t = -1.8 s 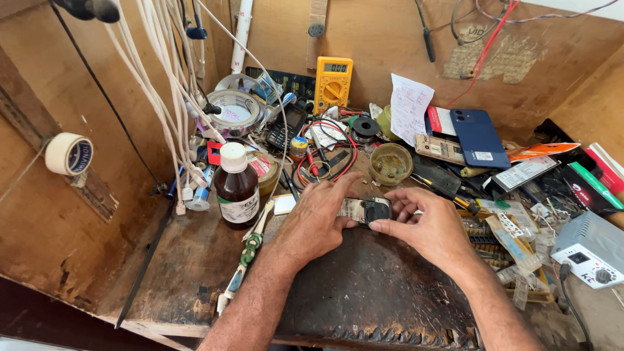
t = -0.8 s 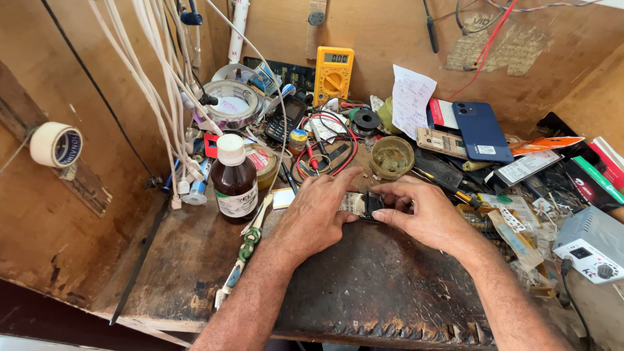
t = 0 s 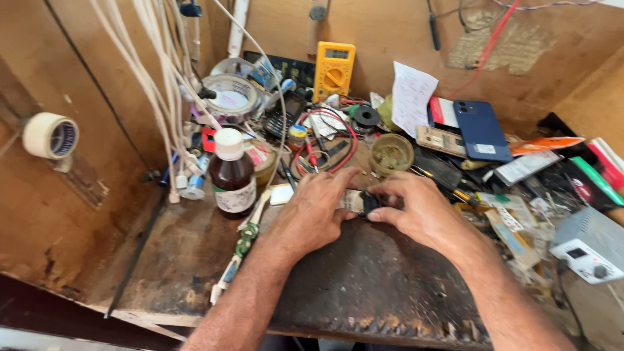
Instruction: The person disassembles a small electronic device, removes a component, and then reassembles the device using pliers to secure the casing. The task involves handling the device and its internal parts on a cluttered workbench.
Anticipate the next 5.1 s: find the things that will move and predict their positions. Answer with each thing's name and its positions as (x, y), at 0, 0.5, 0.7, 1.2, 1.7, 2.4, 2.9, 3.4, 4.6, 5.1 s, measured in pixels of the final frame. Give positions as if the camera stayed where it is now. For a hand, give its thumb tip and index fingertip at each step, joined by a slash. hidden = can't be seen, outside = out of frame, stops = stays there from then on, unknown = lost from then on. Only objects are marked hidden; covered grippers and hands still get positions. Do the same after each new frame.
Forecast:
small black phone body with white label: (350, 202) (354, 192) (356, 188) (359, 206) (355, 208) (356, 210) (356, 210) (355, 213) (345, 220) (347, 217)
small black and silver speaker module: (372, 203) (373, 188) (371, 177) (373, 179) (370, 180) (371, 183) (370, 182) (369, 184) (358, 190) (362, 187)
left hand: (350, 216)/(355, 169) (357, 206)/(351, 152) (364, 202)/(351, 142) (362, 197)/(364, 178) (357, 200)/(363, 174) (341, 176)/(361, 179) (356, 197)/(361, 178) (357, 198)/(362, 180) (355, 184)/(353, 183) (350, 174)/(354, 179)
right hand: (372, 219)/(372, 190) (385, 189)/(385, 179) (383, 174)/(375, 174) (377, 182)/(371, 169) (368, 187)/(371, 168) (368, 193)/(370, 173) (371, 187)/(373, 166) (369, 188)/(371, 173) (369, 192)/(366, 186) (364, 196)/(367, 178)

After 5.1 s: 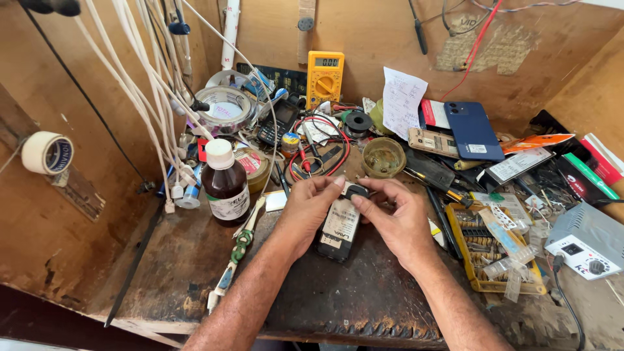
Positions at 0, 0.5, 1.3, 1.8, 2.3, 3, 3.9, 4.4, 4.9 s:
small black and silver speaker module: (355, 192) (354, 194) (380, 189) (366, 194) (360, 195) (357, 198) (356, 200) stops
left hand: (342, 180)/(348, 185) (342, 190)/(350, 180) (344, 201)/(351, 177) (345, 201)/(352, 183) (351, 194)/(349, 190) (343, 180)/(340, 180) (340, 209)/(338, 175) stops
right hand: (356, 202)/(360, 184) (362, 197)/(367, 191) (396, 184)/(395, 181) (377, 183)/(373, 180) (369, 184)/(368, 179) (368, 209)/(371, 200) (368, 215)/(369, 190) (365, 214)/(358, 200) (365, 215)/(357, 199)

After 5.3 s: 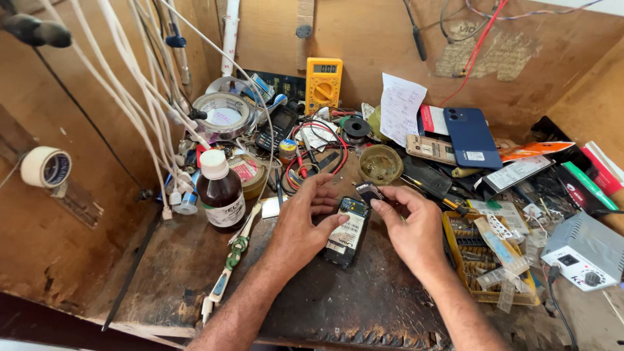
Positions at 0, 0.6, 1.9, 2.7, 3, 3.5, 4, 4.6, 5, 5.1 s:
small black and silver speaker module: (370, 193) (363, 192) (358, 199) (356, 204) (355, 205) (355, 207) (353, 207) (362, 208) stops
left hand: (346, 217)/(331, 178) (357, 218)/(350, 204) (355, 222)/(351, 218) (351, 230)/(343, 204) (361, 252)/(336, 200) (357, 250)/(339, 204) (356, 248)/(332, 199) (355, 256)/(336, 194) (355, 236)/(338, 202) (349, 207)/(351, 205)
right hand: (376, 204)/(377, 192) (370, 199)/(367, 193) (366, 203)/(360, 193) (361, 209)/(357, 198) (360, 209)/(356, 196) (359, 210)/(360, 198) (357, 213)/(358, 199) (364, 202)/(361, 206) stops

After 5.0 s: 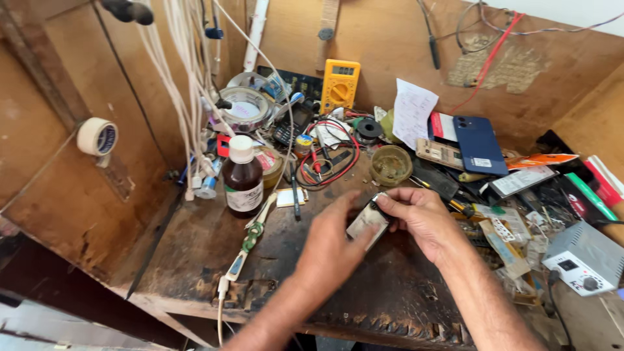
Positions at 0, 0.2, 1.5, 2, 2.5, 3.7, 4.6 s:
small black phone body with white label: (369, 226) (364, 232) (363, 231) (363, 233) (359, 234) (369, 220) (381, 212)
small black and silver speaker module: (381, 202) (378, 201) (377, 202) (376, 205) (374, 203) (359, 189) (365, 192)
left hand: (376, 227)/(361, 194) (370, 202)/(370, 200) (374, 197)/(374, 193) (376, 200)/(376, 195) (373, 199)/(375, 195) (357, 182)/(353, 175) (368, 191)/(369, 173)
right hand: (382, 199)/(380, 200) (383, 200)/(378, 201) (396, 201)/(384, 200) (386, 208)/(382, 207) (384, 209)/(379, 207) (375, 213)/(372, 205) (389, 207)/(391, 199)

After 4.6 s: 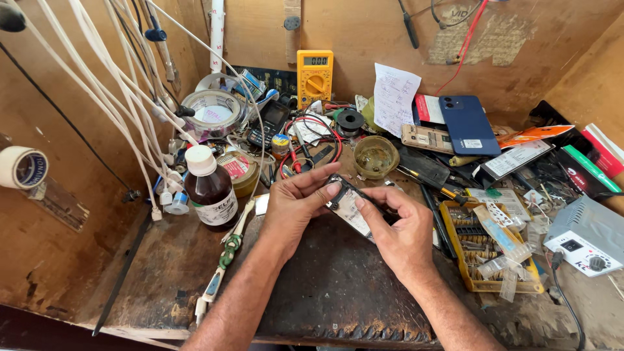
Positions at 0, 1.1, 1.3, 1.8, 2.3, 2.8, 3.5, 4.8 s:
small black phone body with white label: (353, 209) (358, 212) (360, 215) (349, 213) (362, 198) (370, 197) (359, 193) (350, 189)
small black and silver speaker module: (333, 189) (338, 191) (339, 196) (335, 195) (341, 193) (353, 190) (341, 183) (324, 197)
left hand: (336, 188)/(337, 168) (346, 204)/(338, 183) (346, 210)/(336, 191) (341, 212)/(336, 195) (350, 204)/(341, 194) (338, 196)/(345, 182) (331, 188)/(336, 173) (320, 179)/(330, 173)
right hand: (361, 203)/(363, 194) (359, 202)/(360, 197) (360, 198)/(361, 201) (332, 201)/(344, 195) (348, 201)/(351, 188) (358, 198)/(363, 186) (364, 193)/(370, 184) (350, 215)/(342, 201)

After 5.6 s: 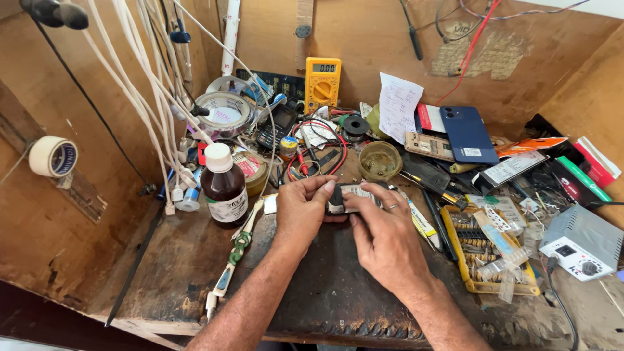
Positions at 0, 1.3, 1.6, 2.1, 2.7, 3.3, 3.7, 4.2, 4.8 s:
small black phone body with white label: (360, 196) (360, 192) (361, 191) (364, 191) (373, 196) (373, 196) (353, 199) (339, 193) (341, 193)
small black and silver speaker module: (334, 199) (337, 199) (338, 198) (339, 195) (343, 200) (362, 224) (360, 229) (341, 214) (342, 215)
left hand: (330, 183)/(339, 177) (337, 191)/(341, 176) (339, 191)/(342, 176) (341, 198)/(341, 172) (348, 195)/(355, 186) (360, 214)/(361, 190) (354, 206)/(355, 189) (318, 167)/(346, 176) (319, 166)/(349, 176)
right hand: (356, 221)/(349, 205) (368, 210)/(368, 194) (369, 211)/(370, 193) (372, 207)/(372, 194) (398, 188)/(390, 184) (385, 194)/(386, 180) (374, 201)/(369, 192) (434, 172)/(437, 162) (422, 182)/(441, 169)

